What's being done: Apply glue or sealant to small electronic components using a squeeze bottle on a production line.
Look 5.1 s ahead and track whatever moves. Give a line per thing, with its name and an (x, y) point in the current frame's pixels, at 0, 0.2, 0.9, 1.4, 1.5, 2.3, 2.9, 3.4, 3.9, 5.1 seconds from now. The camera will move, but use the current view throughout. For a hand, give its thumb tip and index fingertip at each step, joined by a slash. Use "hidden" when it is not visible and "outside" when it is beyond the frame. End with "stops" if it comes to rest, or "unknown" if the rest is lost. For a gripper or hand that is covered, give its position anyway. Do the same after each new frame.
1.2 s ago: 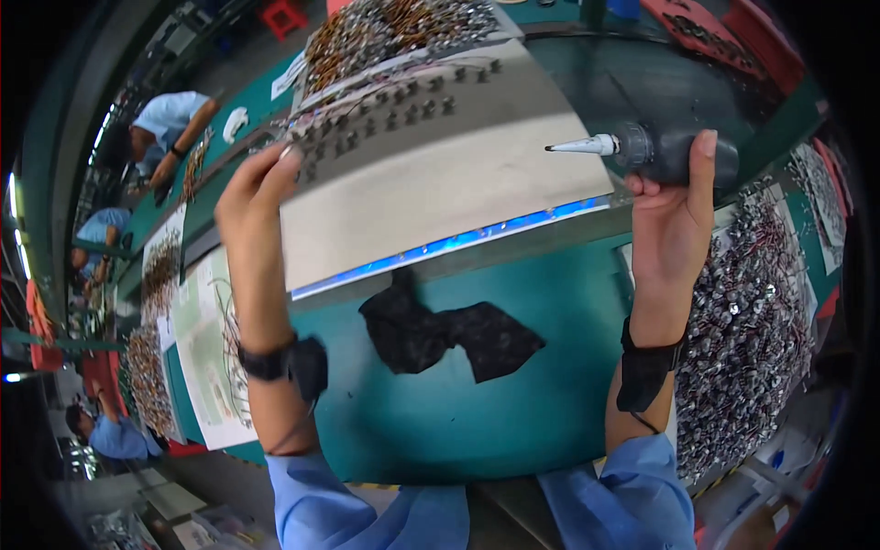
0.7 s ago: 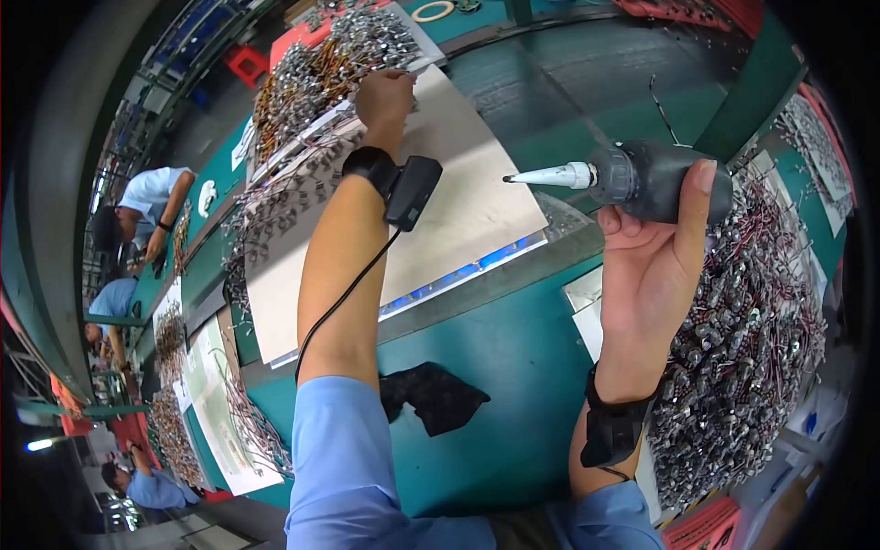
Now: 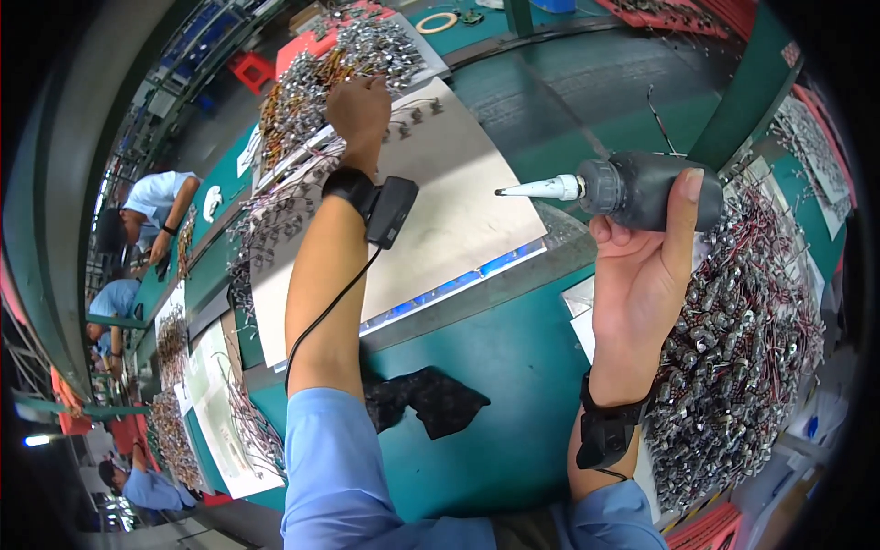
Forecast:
dark squeeze bottle with white nozzle: (643, 191) (619, 197) (450, 234) (422, 261) (424, 262) (402, 303) (380, 324) (367, 349) (336, 400) (327, 408)
small metal component with wire leads: hidden hidden hidden hidden (275, 446) (225, 433) (275, 411) (316, 409) (322, 416) hidden
left hand: (379, 80)/(370, 84) (303, 123)/(301, 125) (242, 470)/(252, 459) (278, 456)/(273, 451) (282, 448)/(274, 444) (217, 442)/(220, 432) (282, 414)/(278, 398) (317, 414)/(312, 395) (326, 422)/(322, 408) unknown
right hand: (694, 184)/(665, 172) (678, 183)/(644, 173) (471, 218)/(442, 196) (430, 244)/(410, 232) (430, 244)/(410, 231) (399, 287)/(382, 266) (379, 312)/(365, 292) (350, 346)/(358, 311) (318, 429)/(332, 347) (314, 440)/(324, 356)

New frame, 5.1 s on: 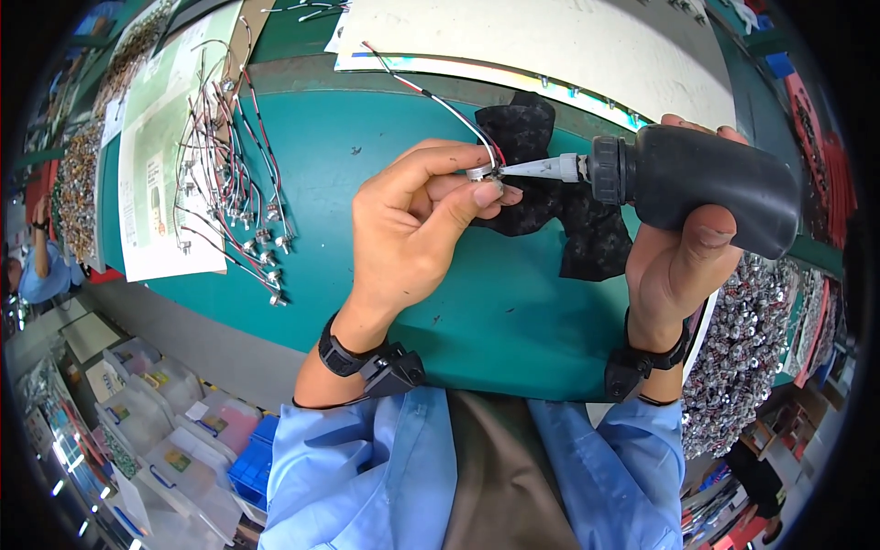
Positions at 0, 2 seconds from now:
dark squeeze bottle with white nozzle: (694, 184) (762, 153)
right hand: (722, 235)/(719, 123) (793, 169)/(769, 126)

